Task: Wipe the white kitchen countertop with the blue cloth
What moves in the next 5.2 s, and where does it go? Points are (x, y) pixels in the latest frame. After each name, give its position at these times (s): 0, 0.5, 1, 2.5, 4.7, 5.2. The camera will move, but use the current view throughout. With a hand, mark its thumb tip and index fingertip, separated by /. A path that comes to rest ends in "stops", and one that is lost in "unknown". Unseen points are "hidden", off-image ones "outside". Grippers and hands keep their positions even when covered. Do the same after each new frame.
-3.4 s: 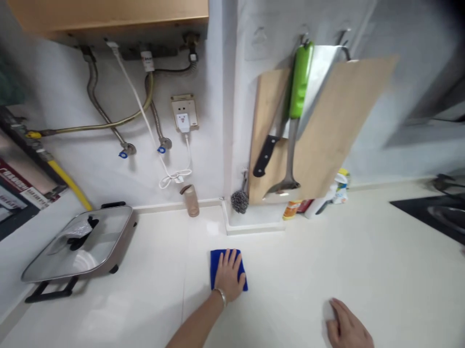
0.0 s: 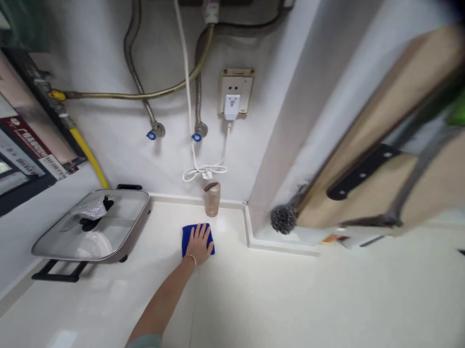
blue cloth: (198, 241) (262, 309) (296, 347) outside (414, 249) (413, 257)
left hand: (211, 243)/(211, 228) (284, 331)/(286, 298) (278, 339)/(287, 315) (267, 285)/(264, 265) unknown

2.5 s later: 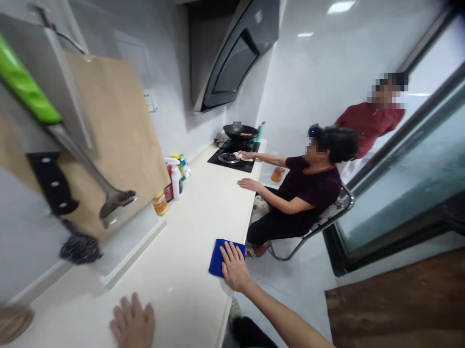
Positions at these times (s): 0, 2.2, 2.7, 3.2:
blue cloth: (227, 259) (197, 182) (197, 186) (198, 234)
right hand: (219, 266)/(219, 248) (192, 184)/(195, 178) (193, 189)/(194, 183) (195, 241)/(189, 228)

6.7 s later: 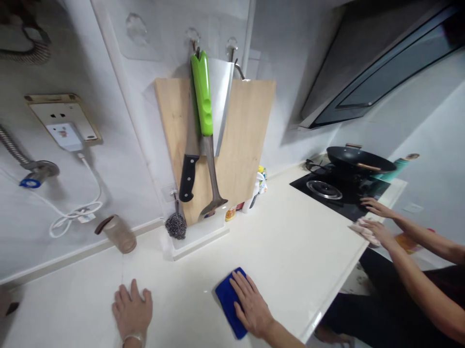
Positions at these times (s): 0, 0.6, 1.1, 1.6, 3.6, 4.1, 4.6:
blue cloth: (238, 303) (227, 253) (212, 273) (204, 307) (155, 261) (153, 246) (151, 272)
left hand: (144, 291)/(133, 283) (143, 291)/(133, 282) (143, 292)/(133, 283) (174, 292)/(169, 276) (166, 262)/(163, 247) (166, 244)/(162, 233) (164, 268)/(159, 255)
right hand: (237, 305)/(230, 281) (224, 254)/(222, 239) (205, 276)/(207, 257) (256, 314)/(251, 293) unknown

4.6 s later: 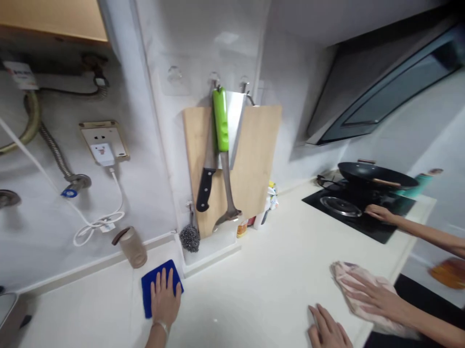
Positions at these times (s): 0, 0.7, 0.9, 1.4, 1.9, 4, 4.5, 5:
blue cloth: (162, 288) (223, 338) (235, 306) (239, 276) (240, 267) (261, 245) (259, 242) (264, 286)
left hand: (176, 285)/(171, 270) (242, 347)/(236, 317) (251, 316)/(247, 291) (254, 280)/(248, 262) (252, 272)/(253, 257) unknown
right hand: (315, 330)/(310, 307) (317, 328)/(314, 308) (316, 327)/(313, 307) (316, 325)/(312, 306) (316, 326)/(313, 306) (249, 245)/(252, 234) (248, 244)/(250, 233) (251, 292)/(252, 271)

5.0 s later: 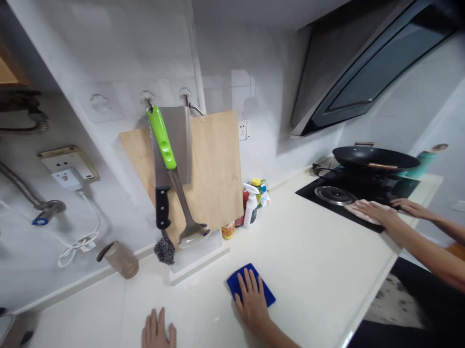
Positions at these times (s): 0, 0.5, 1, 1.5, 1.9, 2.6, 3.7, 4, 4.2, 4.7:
blue cloth: (250, 289) (243, 336) (236, 281) (229, 287) (196, 307) outside (153, 314) (155, 286) (157, 274) (156, 268)
left hand: (169, 326)/(163, 310) (169, 329)/(163, 312) (169, 330)/(163, 312) (169, 332)/(163, 313) outside/(161, 335) outside/(170, 329) (163, 301)/(160, 285) (163, 276)/(161, 264) (164, 265)/(163, 255) (165, 262)/(163, 252)
right hand: (237, 296)/(238, 274) (237, 347)/(227, 318) (229, 283)/(226, 267) (221, 287)/(222, 269) (184, 312)/(189, 289) outside/(241, 344) (302, 320)/(307, 305) unknown

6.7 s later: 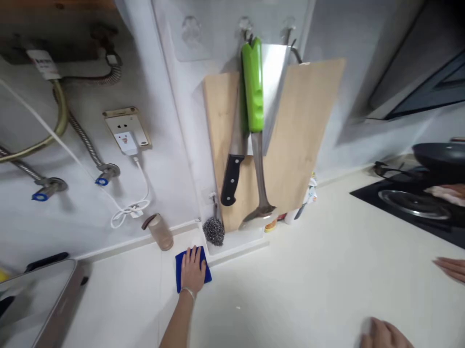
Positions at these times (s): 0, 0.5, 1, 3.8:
blue cloth: (193, 269) (190, 245) (189, 257) (186, 294)
left hand: (202, 260)/(200, 246) (199, 239)/(197, 228) (198, 251)/(195, 239) (197, 284)/(191, 268)

